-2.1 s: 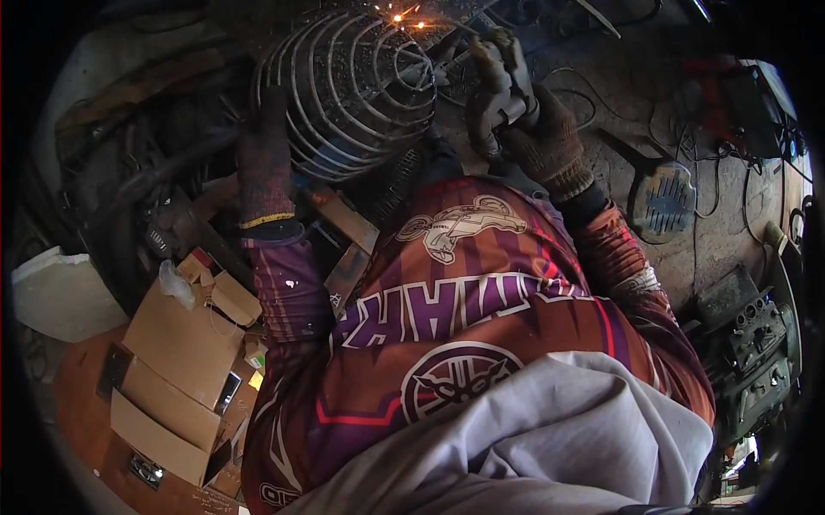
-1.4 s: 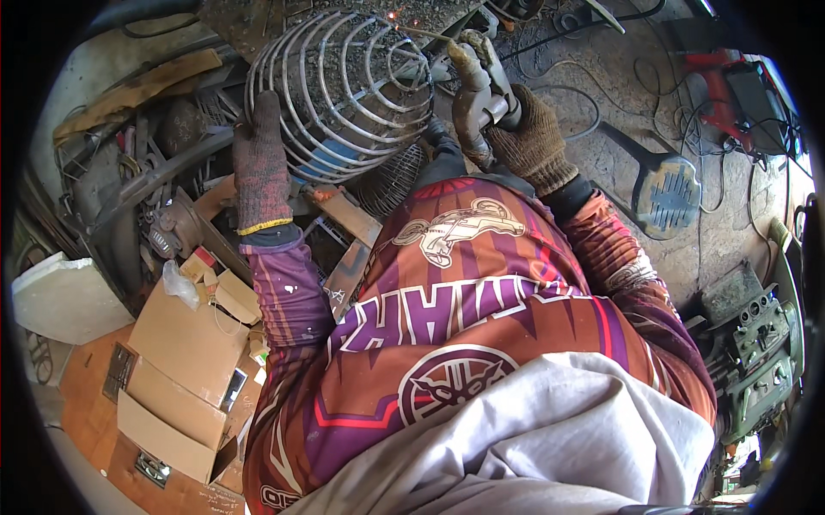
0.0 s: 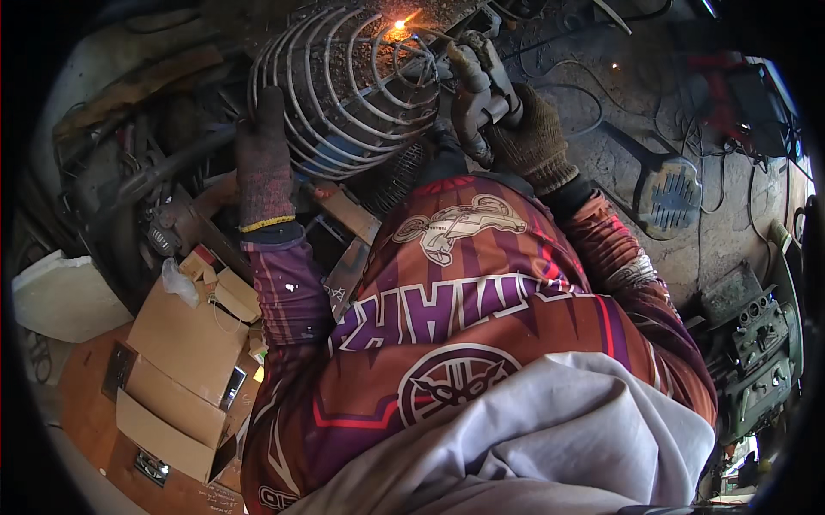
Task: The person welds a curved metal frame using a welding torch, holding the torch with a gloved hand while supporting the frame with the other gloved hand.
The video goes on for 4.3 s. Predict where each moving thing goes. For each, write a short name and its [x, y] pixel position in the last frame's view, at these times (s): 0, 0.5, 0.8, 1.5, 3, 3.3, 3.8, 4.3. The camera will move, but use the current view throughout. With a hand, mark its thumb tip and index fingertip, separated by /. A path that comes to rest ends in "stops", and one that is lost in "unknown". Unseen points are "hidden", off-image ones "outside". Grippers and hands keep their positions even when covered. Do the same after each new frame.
welding torch (electrode holder with rod): [482, 91] [479, 92] [478, 90] [486, 84] [487, 79] [482, 88] [476, 89] [504, 90]
left hand: [270, 93]/[270, 113] [266, 91]/[266, 113] [272, 90]/[273, 114] [271, 96]/[277, 117] [308, 112]/[274, 116] [279, 110]/[270, 121] [275, 105]/[270, 116] [277, 113]/[274, 101]

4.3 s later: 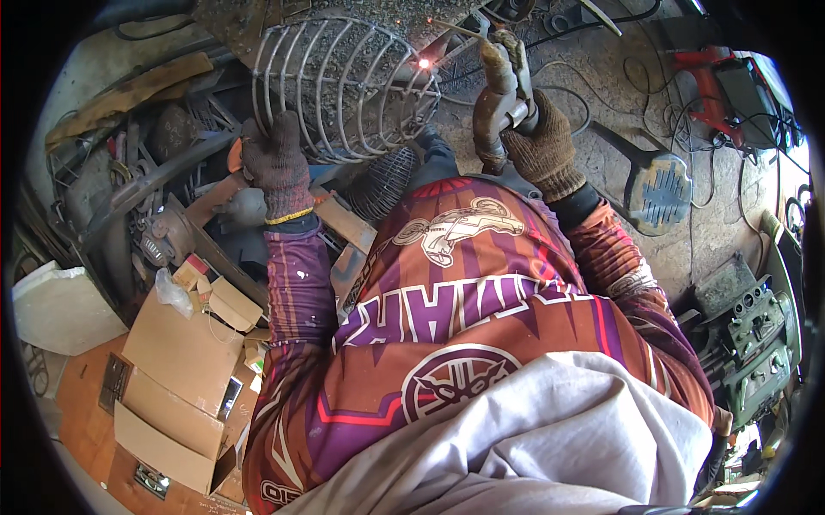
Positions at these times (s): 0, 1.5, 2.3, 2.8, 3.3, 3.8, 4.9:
curved metal wire cage frame: [346, 89] [360, 100] stops
welding torch (electrode holder with rod): [504, 94] [488, 107] [493, 102] [498, 97] [507, 96] [490, 105] [504, 98]
left hand: [277, 118]/[273, 107] [282, 90]/[289, 109] [279, 95]/[279, 105] stops

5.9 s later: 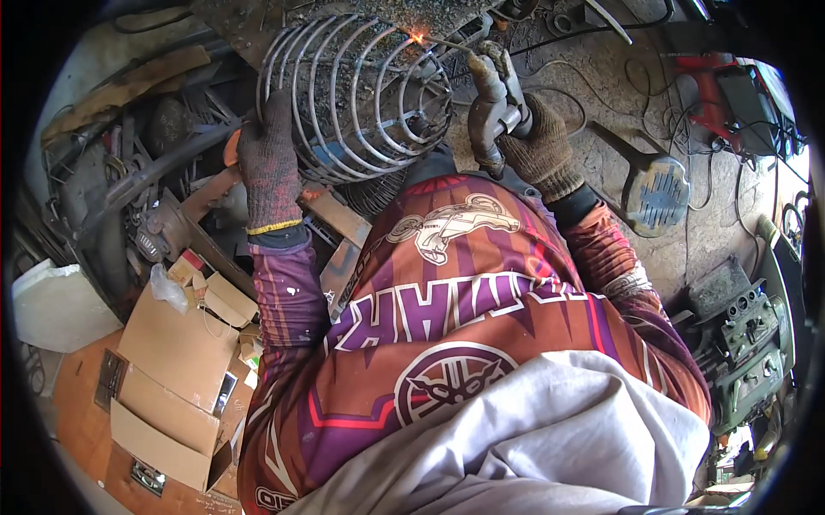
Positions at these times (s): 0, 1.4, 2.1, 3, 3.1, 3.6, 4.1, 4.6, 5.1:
left hand: [274, 96]/[273, 102] [288, 113]/[266, 99] [278, 92]/[279, 100] [275, 104]/[274, 102] [279, 104]/[279, 98] [282, 96]/[279, 106] stops
right hand: [490, 133]/[507, 100] [495, 130]/[508, 102] [484, 133]/[499, 100] [497, 127]/[509, 95] [496, 125]/[507, 93] [479, 132]/[497, 98] [482, 127]/[485, 101] [486, 122]/[500, 90] [491, 128]/[499, 93]

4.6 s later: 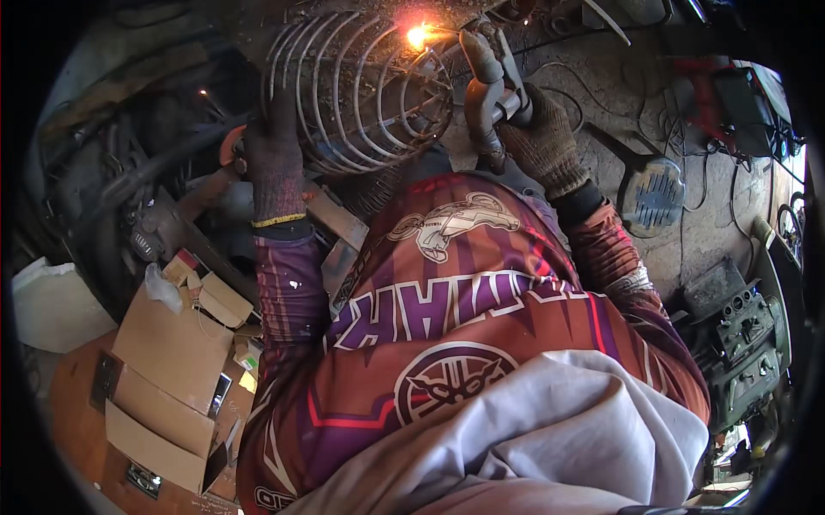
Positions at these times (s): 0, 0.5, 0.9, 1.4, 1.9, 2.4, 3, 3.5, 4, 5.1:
curved metal wire cage frame: [357, 93] [359, 92] [363, 89] [360, 88] [353, 78] [345, 73] [360, 88] stops
left hand: [283, 98]/[276, 97] [285, 95]/[278, 98] [293, 97]/[288, 114] [290, 93]/[281, 92] [285, 95]/[277, 91] [246, 104]/[260, 90] [286, 86]/[278, 89] [292, 96]/[281, 93] [297, 110]/[280, 92] [289, 84]/[288, 90]

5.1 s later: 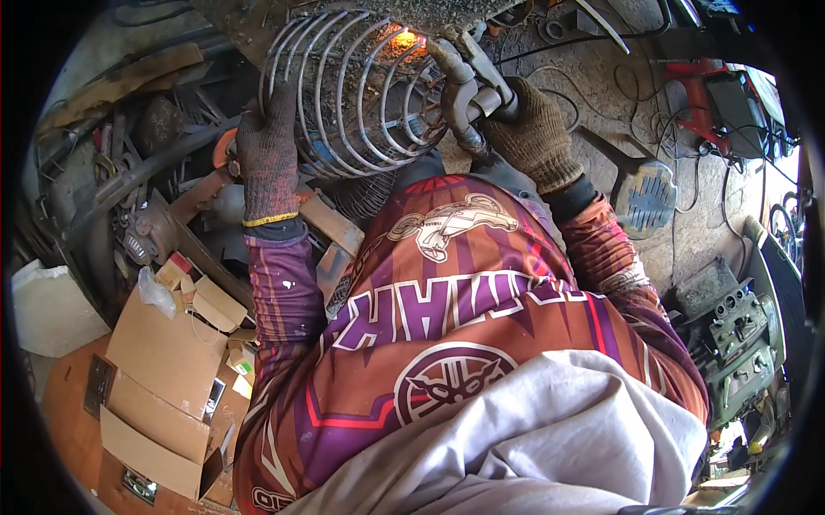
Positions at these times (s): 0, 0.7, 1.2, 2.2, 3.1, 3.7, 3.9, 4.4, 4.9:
welding torch (electrode holder with rod): [472, 88] [476, 86] [479, 84] hidden [475, 84] [473, 84] [477, 83] [493, 81] [490, 86]
left hand: [284, 87]/[282, 92] [284, 101]/[274, 100] [288, 91]/[279, 96] [289, 88]/[285, 94] [290, 91]/[283, 92] [293, 89]/[287, 97] [290, 91]/[285, 96] [271, 114]/[275, 94] [247, 114]/[258, 99]

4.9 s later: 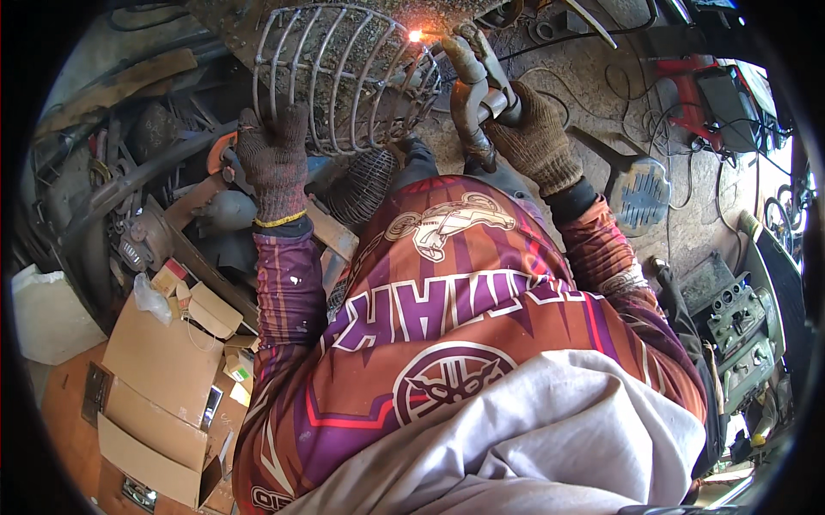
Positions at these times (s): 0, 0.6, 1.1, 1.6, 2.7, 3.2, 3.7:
curved metal wire cage frame: [346, 80] [361, 95] stops
left hand: [240, 118]/[251, 104] [295, 102]/[291, 94] [280, 99]/[285, 93] [302, 91]/[297, 89] [293, 98]/[287, 88] [297, 96]/[294, 90] [307, 85]/[292, 90]

